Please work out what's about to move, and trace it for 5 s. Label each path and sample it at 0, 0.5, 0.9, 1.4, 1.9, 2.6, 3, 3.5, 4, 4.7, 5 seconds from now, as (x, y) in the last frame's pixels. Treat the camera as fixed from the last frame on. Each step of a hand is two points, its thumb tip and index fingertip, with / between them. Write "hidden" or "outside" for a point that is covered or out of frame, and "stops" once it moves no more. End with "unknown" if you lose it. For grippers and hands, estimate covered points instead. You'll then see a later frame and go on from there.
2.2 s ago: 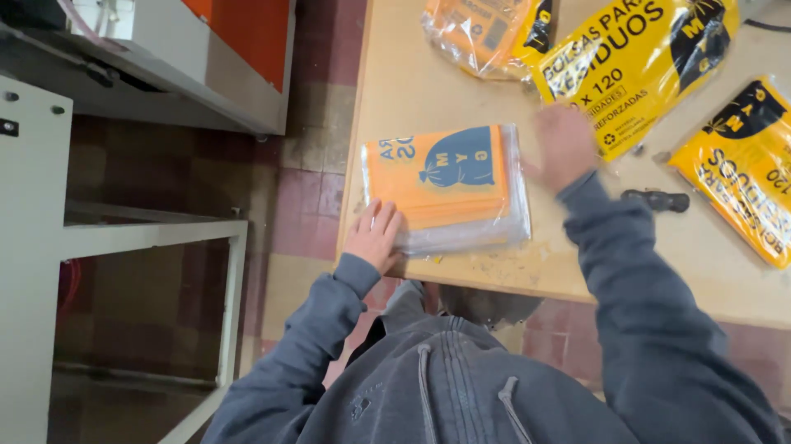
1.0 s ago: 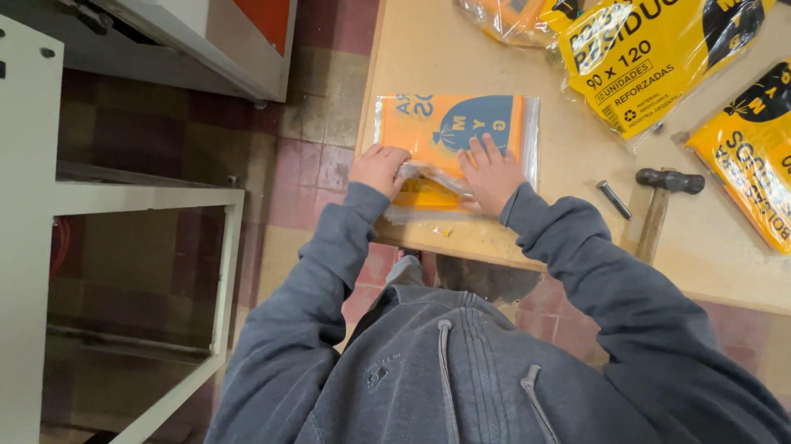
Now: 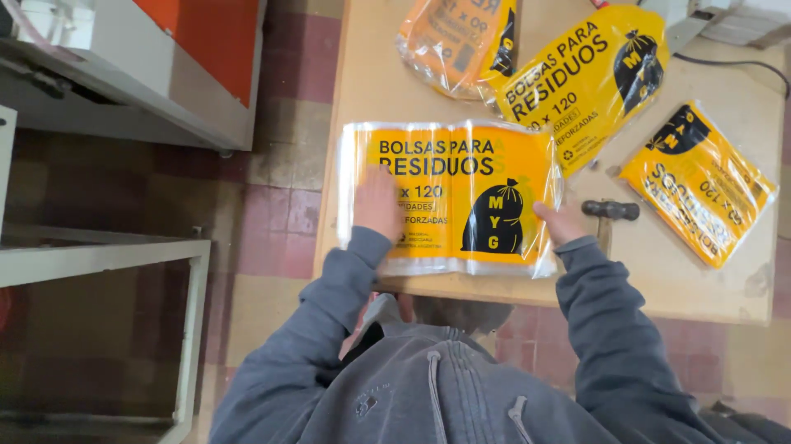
stack of yellow printed plastic bags: (450, 197) (450, 192) (461, 191) (459, 185) (459, 180) (462, 184) (461, 183) (462, 184) (460, 188) (461, 191) (473, 190)
left hand: (396, 207)/(395, 186) (461, 231)/(460, 200) (399, 182)/(378, 142) (408, 228)/(410, 175) (362, 210)/(365, 167) (416, 186)/(418, 184) (410, 179)/(387, 157) (393, 182)/(359, 162) (396, 188)/(388, 180) (391, 192)/(370, 187) (437, 219)/(430, 222)
right hand: (526, 205)/(543, 211) (494, 210)/(509, 186) (435, 240)/(444, 207) (433, 244)/(441, 207) (434, 245)/(443, 207) (433, 249)/(446, 209) (433, 249)/(445, 210) (433, 251)/(445, 212) (430, 253)/(444, 215) (429, 257)/(441, 217) (434, 252)/(445, 217)

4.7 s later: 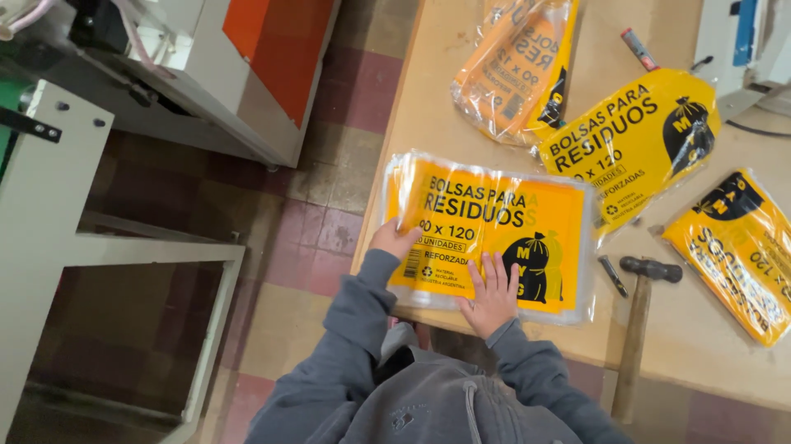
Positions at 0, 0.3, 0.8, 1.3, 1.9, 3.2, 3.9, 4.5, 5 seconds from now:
stack of yellow printed plastic bags: (489, 237) (501, 237) (494, 236) (490, 235) (487, 232) (525, 210) (509, 306) outside (484, 351)
wooden-handled hammer: (638, 317) (638, 317) (638, 317) (638, 317) (638, 317) (638, 317) (650, 326) outside outside
small metal punch: (613, 276) (613, 276) (613, 276) (613, 276) (613, 276) (606, 277) (643, 425) outside outside
left hand: (421, 229)/(401, 222) (464, 260)/(456, 263) (439, 240)/(427, 238) (420, 240)/(412, 228) (417, 224)/(389, 204) (467, 222)/(471, 210) (415, 351)/(407, 339) outside (463, 332)/(457, 324)
right hand: (452, 297)/(468, 259) (457, 293)/(472, 260) (455, 294)/(471, 259) (452, 293)/(470, 257) (449, 292)/(465, 256) (605, 284)/(611, 273) (627, 318)/(646, 324) outside outside

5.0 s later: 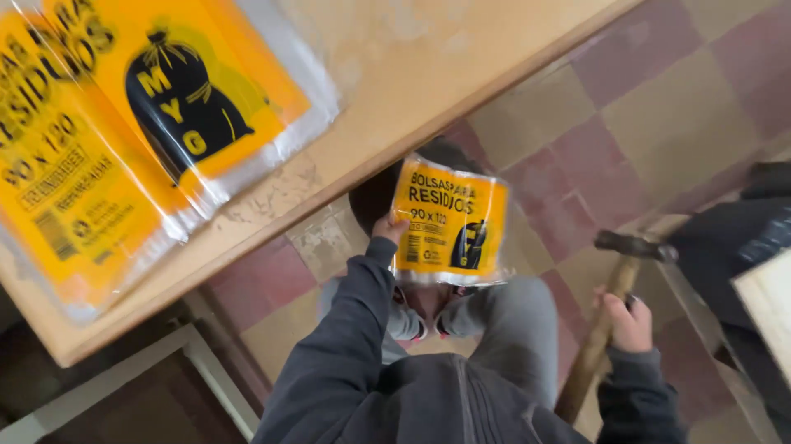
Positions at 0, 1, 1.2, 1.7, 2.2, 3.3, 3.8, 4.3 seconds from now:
wooden-handled hammer: (611, 306) (418, 220) (418, 222) (415, 223) (419, 219) (421, 220) (416, 205) (408, 202)
small metal punch: (629, 302) hidden hidden hidden (382, 217) (386, 191) stops
left hand: (413, 224)/(406, 221) (397, 228)/(391, 216) (408, 228)/(411, 217) (403, 216)/(411, 216) (376, 205)/(388, 210) (397, 181)/(390, 171) stops
right hand: (601, 297)/(598, 296) (422, 204)/(413, 202) (425, 202)/(418, 202) (422, 207)/(413, 205) (422, 202)/(418, 202) (429, 199)/(423, 197) (418, 201)/(432, 187) (416, 203)/(430, 179)

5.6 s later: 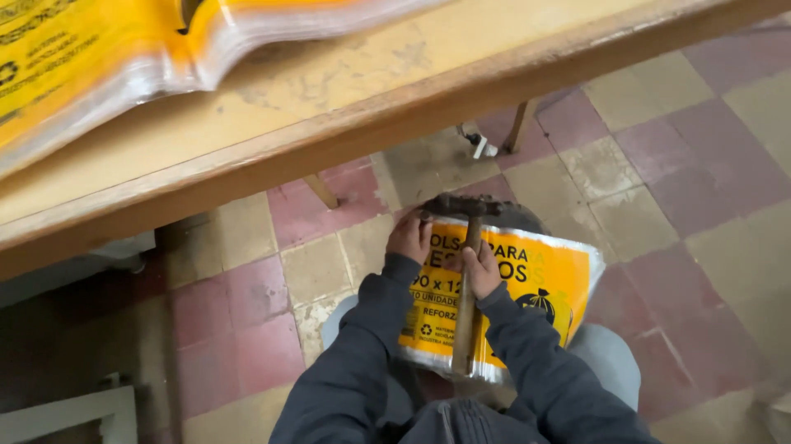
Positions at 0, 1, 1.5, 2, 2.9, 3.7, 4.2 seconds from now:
stack of yellow printed plastic bags: (497, 296) (497, 296) (503, 296) (516, 283) hidden hidden hidden
stack of yellow printed plastic bags: (124, 55) (124, 55) (124, 55) (124, 55) (124, 55) (124, 55) (314, 63)
wooden-handled hammer: (471, 263) (468, 269) (468, 261) (540, 303) hidden outside outside
small metal punch: (423, 218) (406, 214) hidden hidden hidden outside outside
left hand: (433, 224)/(428, 215) (412, 225)/(402, 220) (430, 260)/(422, 251) (451, 258)/(453, 254) outside outside outside/(31, 165)
right hand: (468, 248)/(460, 248) (468, 251)/(458, 250) (470, 248)/(464, 233) (541, 287)/(530, 290) unknown

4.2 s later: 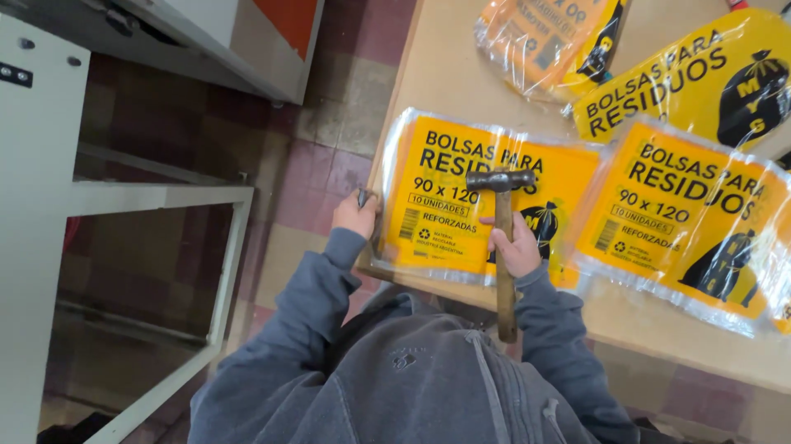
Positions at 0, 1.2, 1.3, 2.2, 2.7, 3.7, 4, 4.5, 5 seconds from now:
stack of yellow printed plastic bags: (484, 203) (416, 180) (399, 183) (524, 327) (483, 274) (478, 287) stops
wooden-handled hammer: (504, 234) (629, 313) (678, 366) outside (496, 290) (481, 286) stops
small metal punch: (362, 197) (319, 187) (315, 194) (481, 286) (476, 264) (469, 228) (472, 236) (471, 244) (471, 243)
left hand: (379, 200)/(374, 203) (363, 196)/(346, 191) (357, 206)/(347, 196) (495, 295)/(492, 287) (452, 260)/(447, 249) (469, 231)/(470, 231) (473, 241)/(477, 232) (471, 248)/(473, 244) (471, 248)/(472, 244)
right hand: (495, 230)/(491, 219) (619, 319)/(608, 299) (665, 375)/(653, 348) outside/(569, 438) (497, 288)/(502, 279) (484, 281)/(493, 272) stops

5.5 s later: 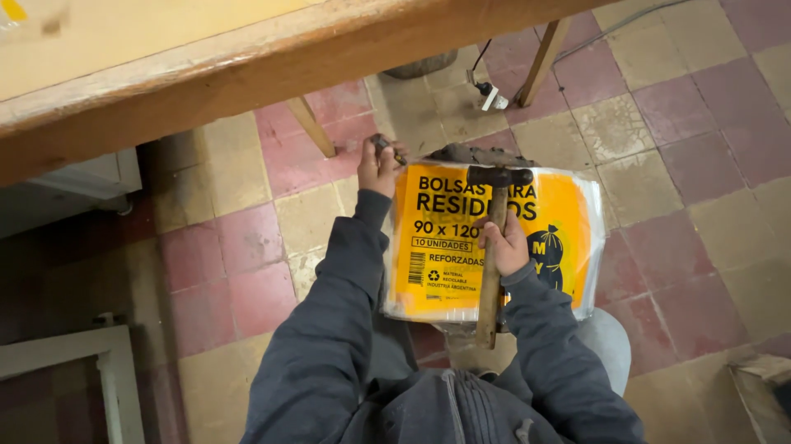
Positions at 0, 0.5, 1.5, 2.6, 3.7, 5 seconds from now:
small metal punch: (379, 146) (391, 158) (408, 158) (404, 163) (386, 207) (404, 208)
left hand: (389, 148)/(386, 138) (399, 162)/(398, 156) (413, 164)/(415, 156) (410, 170)/(412, 162) (397, 214)/(385, 210) (431, 220)/(410, 211)

